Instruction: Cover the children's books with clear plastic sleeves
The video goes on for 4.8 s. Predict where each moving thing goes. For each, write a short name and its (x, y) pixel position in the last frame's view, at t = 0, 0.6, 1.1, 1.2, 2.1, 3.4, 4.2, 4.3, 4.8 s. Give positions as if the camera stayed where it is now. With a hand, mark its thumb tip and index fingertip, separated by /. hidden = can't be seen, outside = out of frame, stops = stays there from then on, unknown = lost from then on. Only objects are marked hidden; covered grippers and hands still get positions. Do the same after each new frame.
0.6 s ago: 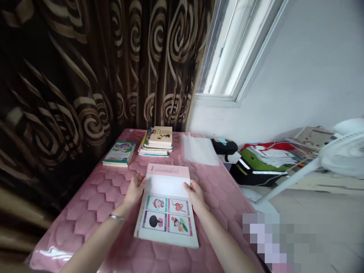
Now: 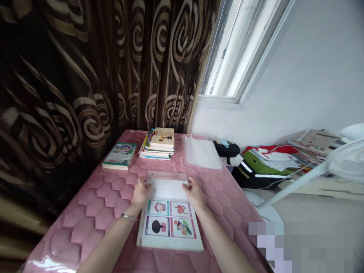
left hand: (149, 184)/(146, 177) (167, 189)/(169, 180) (167, 189)/(166, 179) (166, 188)/(165, 178) (155, 179)/(155, 171) (165, 180)/(164, 171) (155, 180)/(154, 171) (157, 179)/(154, 171) (172, 182)/(172, 173)
right hand: (185, 184)/(187, 177) (185, 185)/(184, 179) (168, 179)/(170, 172) (171, 180)/(174, 172) (173, 180)/(175, 172) (177, 181)/(179, 174) (161, 179)/(164, 174) (171, 180)/(174, 174) (177, 182)/(178, 175)

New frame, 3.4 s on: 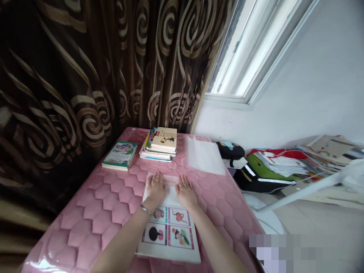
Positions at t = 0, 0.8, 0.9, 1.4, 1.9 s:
left hand: (165, 184)/(164, 174) (155, 183)/(154, 174) (156, 183)/(154, 173) (171, 187)/(172, 176) (156, 183)/(154, 173)
right hand: (177, 186)/(179, 177) (161, 183)/(164, 177) (171, 184)/(174, 177) (177, 186)/(179, 178) unknown

